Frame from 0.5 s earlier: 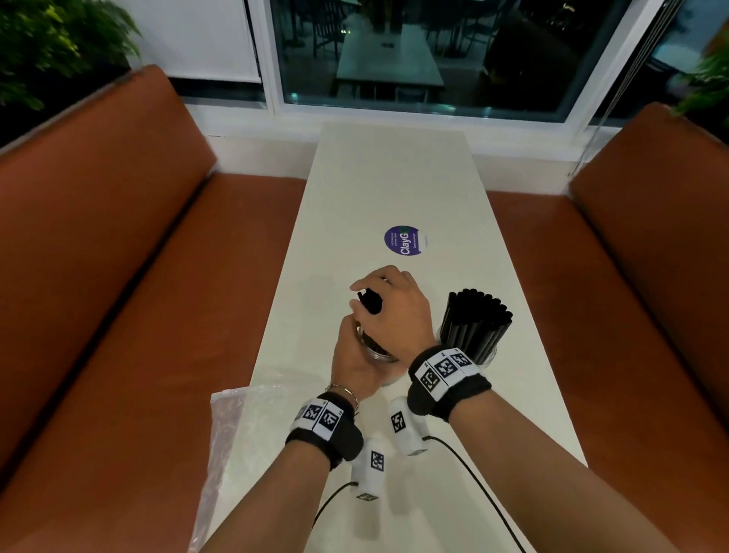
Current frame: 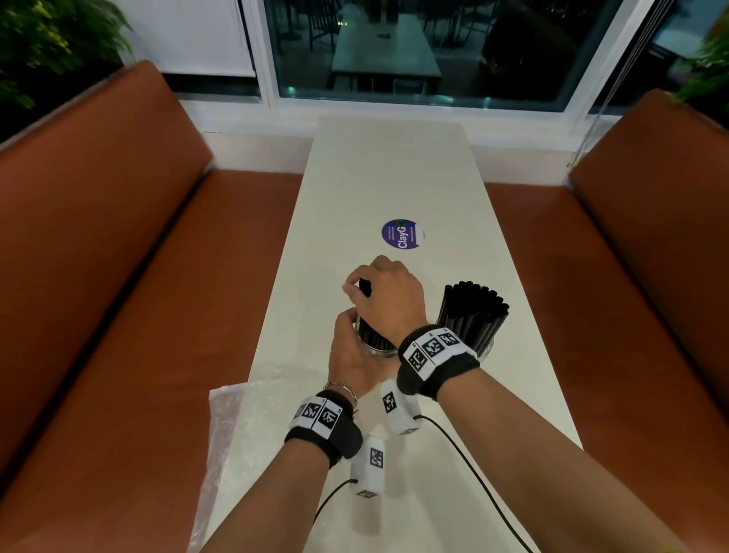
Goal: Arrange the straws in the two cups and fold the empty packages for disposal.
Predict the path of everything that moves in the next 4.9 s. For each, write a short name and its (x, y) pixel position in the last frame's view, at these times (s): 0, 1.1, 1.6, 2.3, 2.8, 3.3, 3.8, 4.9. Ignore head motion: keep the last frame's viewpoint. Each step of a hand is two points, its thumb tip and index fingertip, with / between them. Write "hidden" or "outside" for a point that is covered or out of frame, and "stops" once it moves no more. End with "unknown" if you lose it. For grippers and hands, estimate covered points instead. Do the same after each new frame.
clear plastic straw packaging: (257, 459) (257, 459) (257, 459) (257, 459) (257, 459) (257, 459) (257, 459) (265, 528)
left hand: (403, 355)/(363, 318) (398, 351)/(353, 320) (404, 354)/(355, 323) (383, 341)/(352, 310) (415, 351)/(368, 318) (416, 356)/(362, 315) (298, 399)/(267, 373) (197, 520)/(202, 513)
right hand: (347, 284)/(351, 283) (348, 283)/(351, 285) (343, 286)/(352, 276) (340, 260)/(353, 247) (438, 204)/(439, 206) (547, 275)/(546, 268) (472, 422)/(470, 416) (355, 483)/(333, 491)

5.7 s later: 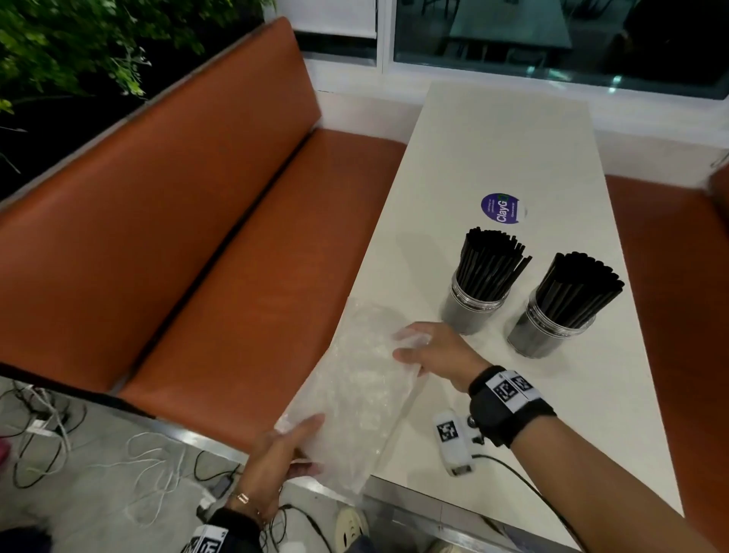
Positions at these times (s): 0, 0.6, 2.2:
clear plastic straw packaging: (353, 393) (362, 379) (424, 428)
left hand: (325, 422)/(323, 426) (353, 394)/(328, 374) (413, 436)/(403, 410)
right hand: (396, 353)/(394, 340) (379, 354)/(415, 326) (449, 393)/(429, 388)

